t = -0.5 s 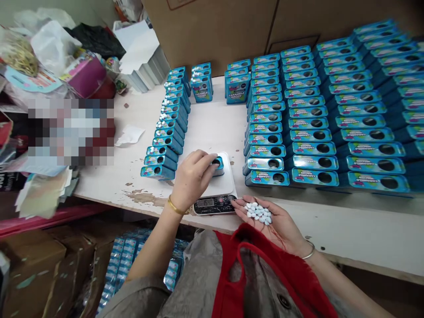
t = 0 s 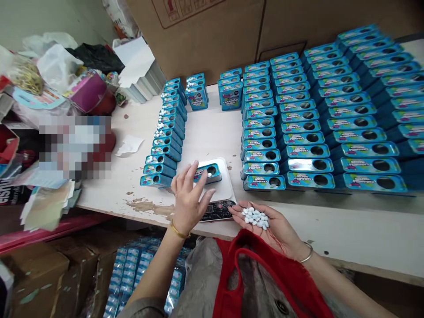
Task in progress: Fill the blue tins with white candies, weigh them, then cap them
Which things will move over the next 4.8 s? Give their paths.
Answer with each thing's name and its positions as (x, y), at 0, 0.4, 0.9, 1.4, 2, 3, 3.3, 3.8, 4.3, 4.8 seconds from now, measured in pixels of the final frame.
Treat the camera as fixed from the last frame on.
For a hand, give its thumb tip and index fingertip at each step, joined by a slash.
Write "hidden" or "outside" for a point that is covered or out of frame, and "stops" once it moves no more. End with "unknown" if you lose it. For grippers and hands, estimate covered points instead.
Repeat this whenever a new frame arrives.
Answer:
blue candy tin: (207, 174) (206, 151) (227, 90) (231, 102) stops
blue candy tin: (197, 98) (197, 98) (197, 98) (194, 94) (213, 174) (207, 176) stops
handful of white candies: (255, 217) (256, 217) (260, 213) (263, 210) (267, 226) (269, 232) (257, 221) (242, 203) (246, 209) (258, 225)
left hand: (211, 189)/(209, 171) (210, 155)/(208, 142) (226, 95)/(228, 83) (195, 96)/(197, 93) (217, 179)/(213, 174) (257, 228)/(258, 225) (247, 220)/(248, 218) (210, 176)/(215, 176) (208, 183)/(213, 178) (254, 240)/(257, 233)

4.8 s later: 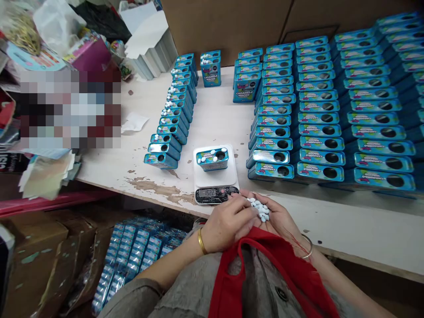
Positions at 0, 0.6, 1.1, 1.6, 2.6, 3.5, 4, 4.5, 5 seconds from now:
handful of white candies: (260, 209) (254, 206) (254, 204) (254, 202) (260, 209) (257, 202) stops
left hand: (255, 221)/(259, 215) (220, 176)/(211, 153) (216, 174)/(210, 153) (223, 169)/(218, 149) (251, 205)/(252, 200) (246, 199)/(251, 198) (215, 150)/(219, 142) (188, 155)/(190, 151) (211, 165)/(208, 144)
right hand: (253, 196)/(242, 189) (250, 193)/(237, 188) (250, 192)/(238, 186) (250, 191)/(238, 186) (253, 194)/(248, 192) (251, 188)/(242, 181) (255, 188)/(242, 181) unknown

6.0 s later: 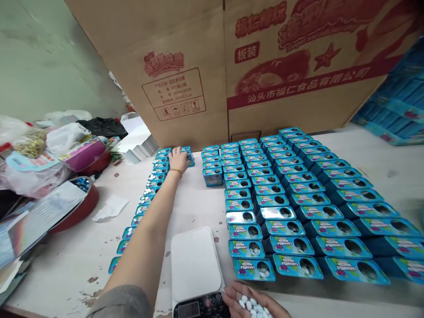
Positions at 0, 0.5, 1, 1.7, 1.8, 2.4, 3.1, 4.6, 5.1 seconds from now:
blue candy tin: (187, 159) (186, 206) (220, 186) stops
blue candy tin: (185, 149) (185, 149) (185, 149) (185, 149) (185, 149) (185, 149) (185, 149) (188, 166) (201, 270)
handful of white candies: outside outside outside outside outside outside outside (258, 307) outside
left hand: (188, 159)/(188, 155) (188, 206)/(185, 202) outside/(224, 295) outside outside (198, 305)/(185, 270) (206, 279)/(201, 253) (186, 166)/(186, 165) (203, 270)/(197, 261)

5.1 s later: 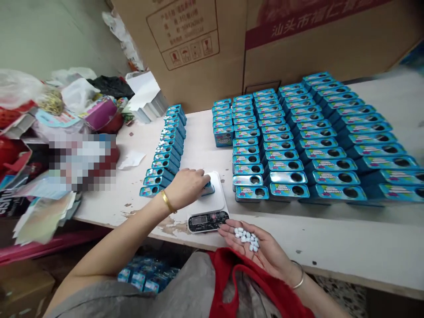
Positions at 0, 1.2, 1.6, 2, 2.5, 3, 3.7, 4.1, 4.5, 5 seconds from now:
blue candy tin: (205, 186) (199, 192) (202, 189) (200, 190) (192, 193) (198, 197) (200, 188) stops
handful of white candies: (247, 238) (246, 241) (222, 214) (221, 209) (216, 207) (223, 208) (240, 234) (250, 240) (243, 235) (236, 222)
left hand: (206, 187)/(202, 183) (226, 229)/(223, 216) (203, 197)/(199, 184) (198, 205)/(208, 204) (193, 205)/(201, 204) (199, 202)/(194, 191) (231, 234)/(235, 224) (242, 241)/(244, 236) (234, 235)/(239, 232) (203, 190)/(205, 187)
right hand: (240, 223)/(228, 221) (239, 226)/(233, 222) (219, 199)/(211, 198) (216, 196)/(210, 191) (213, 196)/(207, 192) (221, 198)/(217, 193) (234, 219)/(229, 213) (242, 226)/(236, 220) (237, 222)/(232, 217) (232, 213)/(224, 207)

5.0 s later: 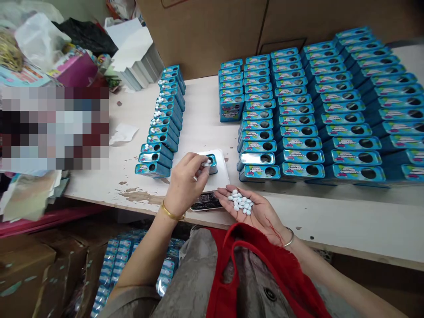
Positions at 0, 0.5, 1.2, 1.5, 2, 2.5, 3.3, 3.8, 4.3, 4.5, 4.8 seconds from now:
blue candy tin: (207, 164) (207, 164) (207, 164) (207, 164) (207, 164) (207, 164) (201, 152) (228, 108) stops
blue candy tin: (152, 170) (152, 170) (152, 170) (152, 170) (152, 170) (152, 170) (152, 170) (152, 170) (150, 172) (165, 167) (202, 165)
handful of white candies: (241, 201) (244, 205) (248, 209) (240, 197) (251, 203) (253, 207) (244, 207) (252, 203) (245, 212) (248, 214) (251, 215)
left hand: (208, 168)/(211, 163) (249, 213)/(249, 206) (239, 208)/(243, 206) (215, 172)/(217, 170) (186, 162)/(185, 161) (177, 169)/(176, 168) (203, 155)/(202, 143) (221, 121)/(221, 104) (153, 181)/(152, 178) (169, 174)/(168, 174) (209, 169)/(205, 167)

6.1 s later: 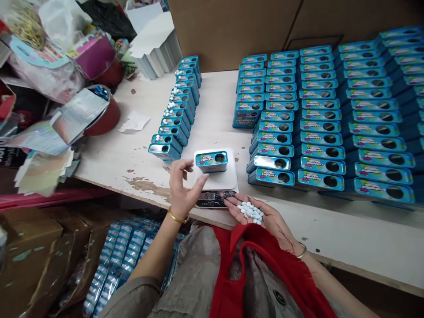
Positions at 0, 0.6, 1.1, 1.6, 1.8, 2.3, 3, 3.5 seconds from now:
blue candy tin: (212, 162) (243, 115) (244, 120) stops
blue candy tin: (164, 151) (164, 151) (162, 146) (200, 159) (216, 160) (215, 161) (212, 161) (213, 158)
handful of white candies: (251, 212) (253, 205) (249, 210) (252, 215) (255, 214) (254, 212) (247, 203) (234, 180)
left hand: (209, 177)/(197, 163) (238, 121)/(242, 110) (178, 147)/(168, 140) (205, 165)/(198, 164) (226, 169)/(219, 167) (187, 155)/(182, 150) (216, 176)/(209, 148) (213, 172)/(221, 165)
right hand: (247, 199)/(237, 195) (249, 191)/(238, 189) (245, 198)/(234, 193) (248, 202)/(236, 196) (251, 201)/(240, 196) (252, 199)/(239, 193) (244, 190)/(232, 186) (231, 167)/(225, 161)

